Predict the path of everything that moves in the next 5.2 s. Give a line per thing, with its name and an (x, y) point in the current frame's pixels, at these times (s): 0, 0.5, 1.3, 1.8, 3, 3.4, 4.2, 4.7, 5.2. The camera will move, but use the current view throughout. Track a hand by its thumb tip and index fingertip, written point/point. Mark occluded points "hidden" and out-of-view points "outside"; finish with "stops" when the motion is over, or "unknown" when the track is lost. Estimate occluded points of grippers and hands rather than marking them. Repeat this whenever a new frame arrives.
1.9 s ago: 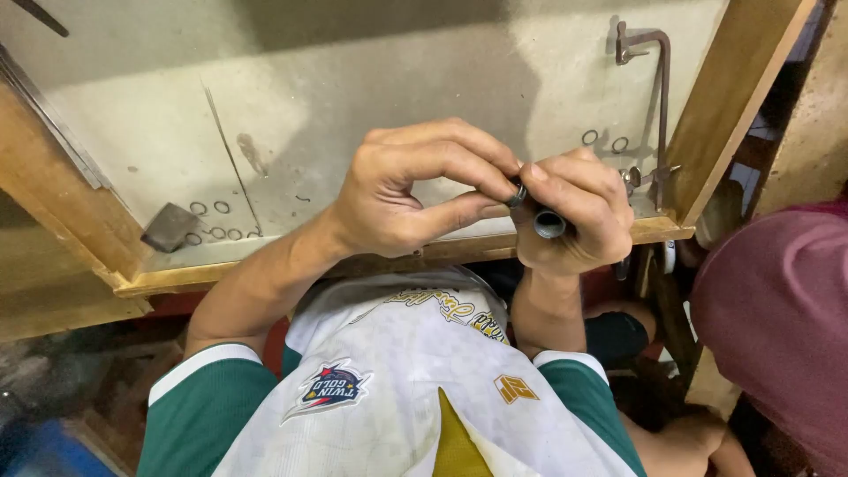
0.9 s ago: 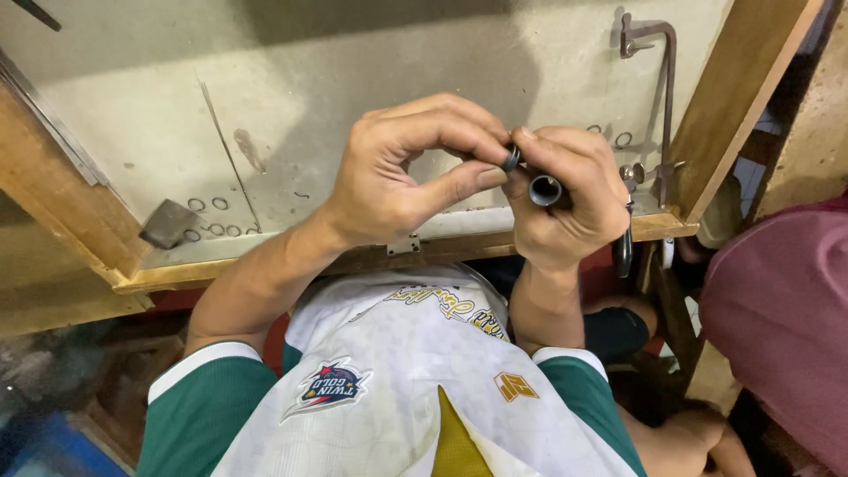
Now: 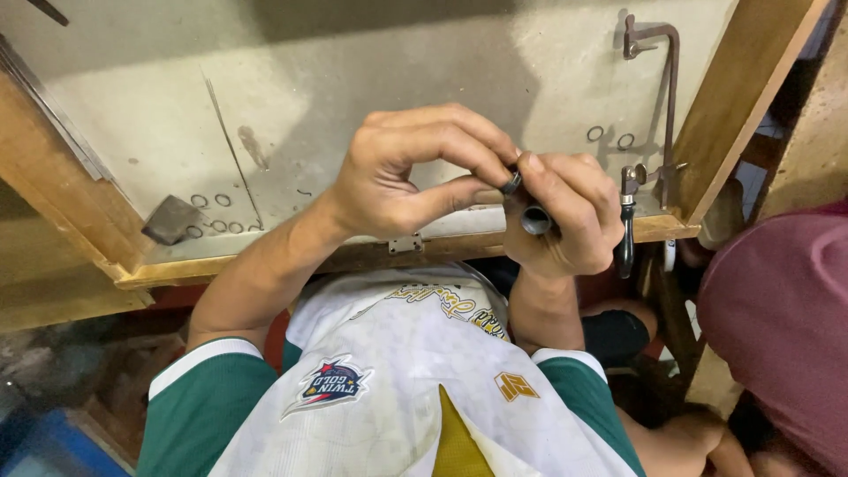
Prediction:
black wire coil: (531, 213) (578, 185) (524, 126) (510, 140) (473, 152) (469, 151) (465, 162) (466, 125) (524, 160)
small wire ring piece: (511, 183) (517, 130) hidden hidden (544, 149) (548, 149) (503, 144) (479, 86) (488, 117)
left hand: (501, 188)/(505, 182) (513, 147)/(511, 138) (499, 161)/(500, 145) (478, 106)/(480, 106) (505, 186)/(481, 146) (503, 185)/(478, 122) (502, 148)/(501, 135) (478, 107)/(465, 96) (494, 144)/(483, 126)
right hand: (526, 170)/(530, 167) (553, 182)/(600, 151) (508, 145)/(523, 137) (497, 153)/(502, 155) (552, 149)/(569, 151) (552, 149)/(573, 148) (508, 134)/(520, 125) (480, 150)/(500, 125) (498, 160)/(548, 122)

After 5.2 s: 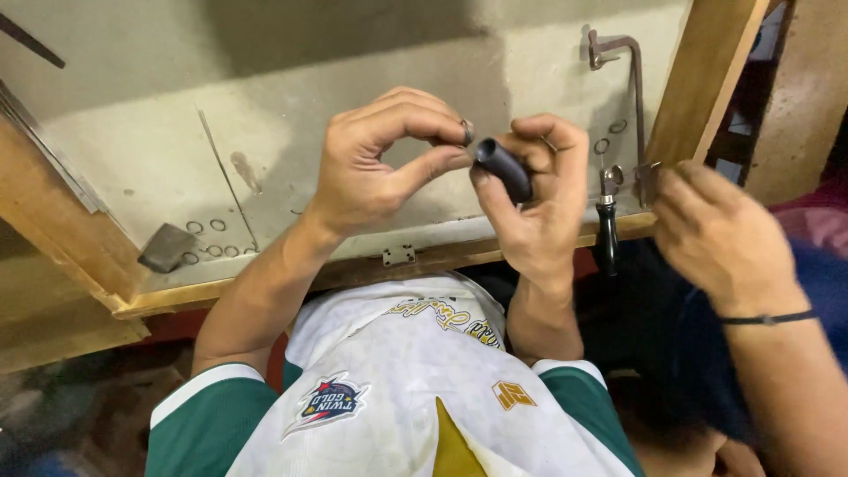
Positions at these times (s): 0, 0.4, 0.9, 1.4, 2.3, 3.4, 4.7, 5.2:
black wire coil: (504, 168) (519, 182) (522, 183) (518, 189) (513, 196) (512, 202) (487, 166) (480, 172)
small wire ring piece: (466, 131) (483, 156) (488, 173) hidden hidden hidden hidden hidden
left hand: (474, 155)/(462, 140) (477, 180)/(477, 166) (480, 188)/(483, 174) (476, 190)/(479, 183) (475, 198)/(477, 192) (470, 199)/(476, 198) (449, 168)/(448, 165) (444, 183)/(442, 185)
right hand: (480, 170)/(523, 132) (493, 189)/(534, 154) (499, 189)/(513, 165) (497, 198)/(516, 175) (490, 205)/(511, 180) (489, 209)/(511, 187) outside/(712, 16) unknown

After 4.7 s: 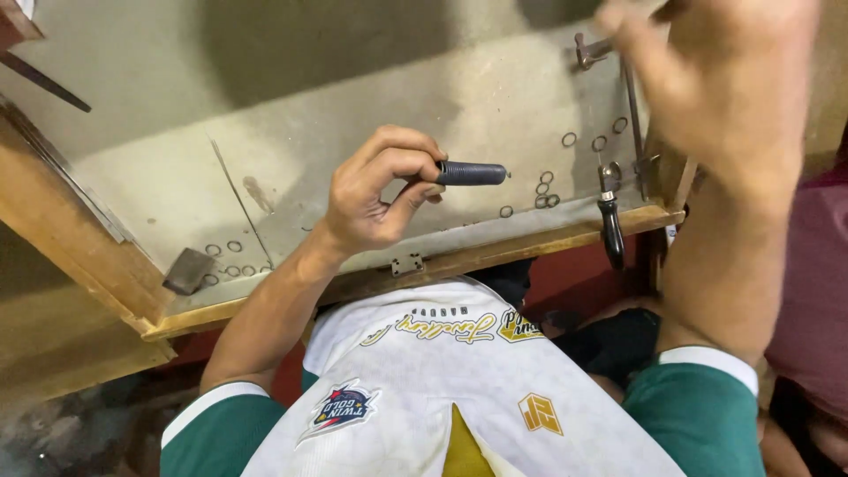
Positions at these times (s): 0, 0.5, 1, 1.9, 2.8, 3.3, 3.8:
black wire coil: (470, 174) (462, 180) (461, 170) (466, 147) (467, 146) (466, 148) (461, 152)
left hand: (435, 178)/(434, 176) (429, 193)/(426, 195) (426, 190)/(421, 181) (424, 168)/(425, 159) (426, 171)/(430, 163) stops

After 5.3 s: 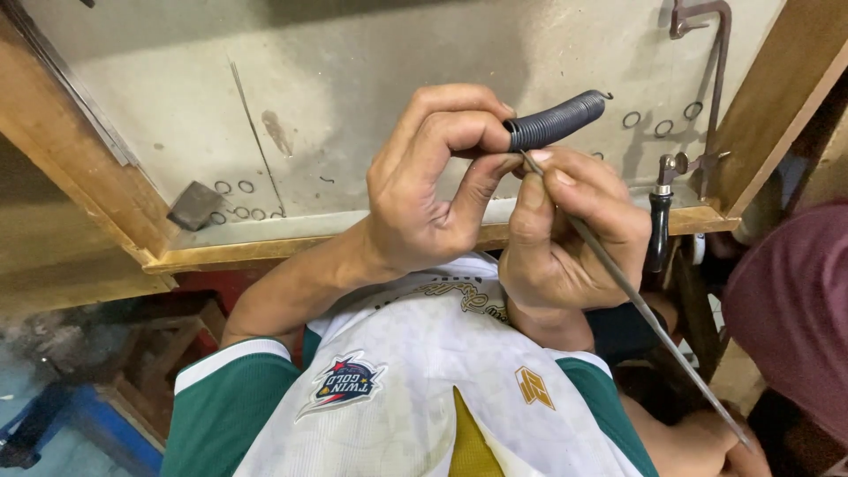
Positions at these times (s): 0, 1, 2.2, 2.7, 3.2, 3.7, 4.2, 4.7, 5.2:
black wire coil: (556, 122) (551, 121) (546, 249) (538, 267) (536, 251) (536, 199) (541, 200) (543, 198) (569, 148)
thin metal needle file: (632, 294) (645, 304) (586, 318) (574, 330) (572, 319) (573, 286) (575, 284) (577, 282) (602, 248)
left hand: (503, 149)/(503, 138) (505, 147)/(504, 141) (519, 220)/(521, 212) (508, 238)/(514, 231) (512, 223)/(512, 216) (527, 181)/(520, 175) (529, 180)/(523, 180) (531, 175)/(524, 175) (510, 42)/(508, 31)
right hand: (540, 179)/(564, 187) (531, 173)/(548, 176) (527, 246)/(578, 236) (512, 263)/(565, 255) (515, 247)/(561, 234) (525, 202)/(562, 186) (532, 212)/(571, 196) (533, 209)/(572, 192) (562, 154)/(595, 151)

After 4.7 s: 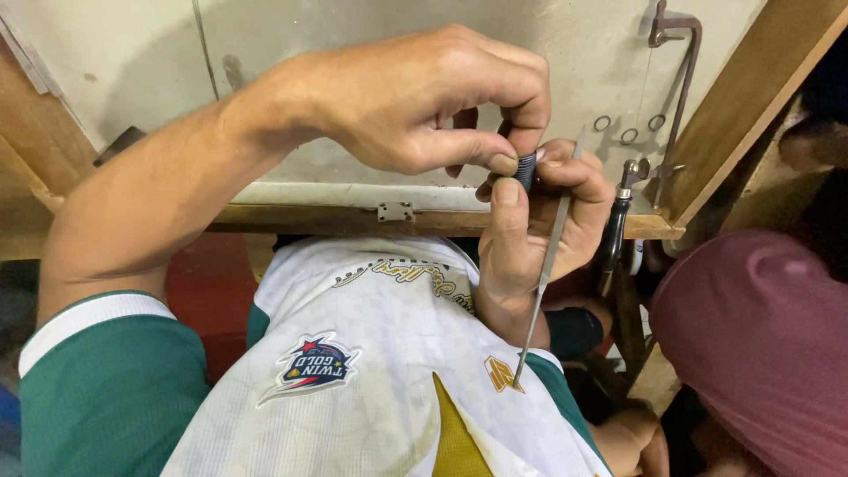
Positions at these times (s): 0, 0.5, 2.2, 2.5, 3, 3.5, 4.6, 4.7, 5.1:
black wire coil: (523, 176) (550, 133) (517, 45) (552, 19) outside outside outside outside outside
thin metal needle file: (547, 265) (570, 237) hidden hidden hidden hidden hidden hidden hidden
jeweler's saw with black handle: (660, 148) (660, 148) (660, 148) (656, 140) (737, 93) outside outside outside outside
left hand: (516, 150)/(509, 149) (513, 3)/outside (495, 83)/(522, 31) (526, 65)/(558, 5) (540, 35)/outside outside outside outside outside
right hand: (512, 188)/(551, 175) (543, 139)/(574, 140) unknown

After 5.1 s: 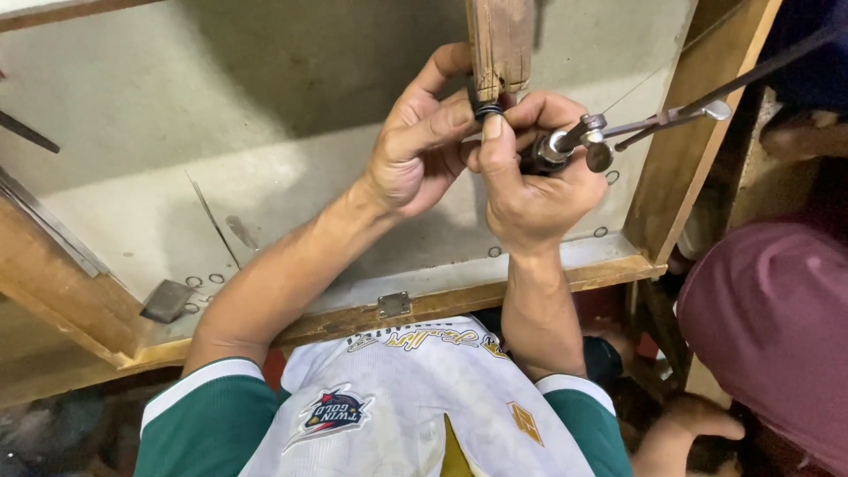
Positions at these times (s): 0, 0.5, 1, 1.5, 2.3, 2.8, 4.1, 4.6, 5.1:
black wire coil: (484, 99) (480, 99) (476, 92) (472, 88) stops
jeweler's saw with black handle: (678, 109) (668, 84) (675, 74) (669, 71) (691, 159) (565, 135) (586, 137) (521, 158) (519, 158)
left hand: (471, 111)/(480, 60) (466, 104)/(461, 65) (467, 101)/(460, 60) (466, 102)/(454, 56) (476, 108)/(462, 33) (469, 110)/(463, 37) (472, 105)/(464, 28) stops
right hand: (497, 115)/(513, 116) (497, 112)/(515, 111) (499, 110)/(519, 110) (496, 108)/(516, 106) (570, 208)/(588, 112) (501, 189)/(498, 150) (497, 195)/(496, 147) (481, 203)/(501, 165) (482, 203)/(501, 165)

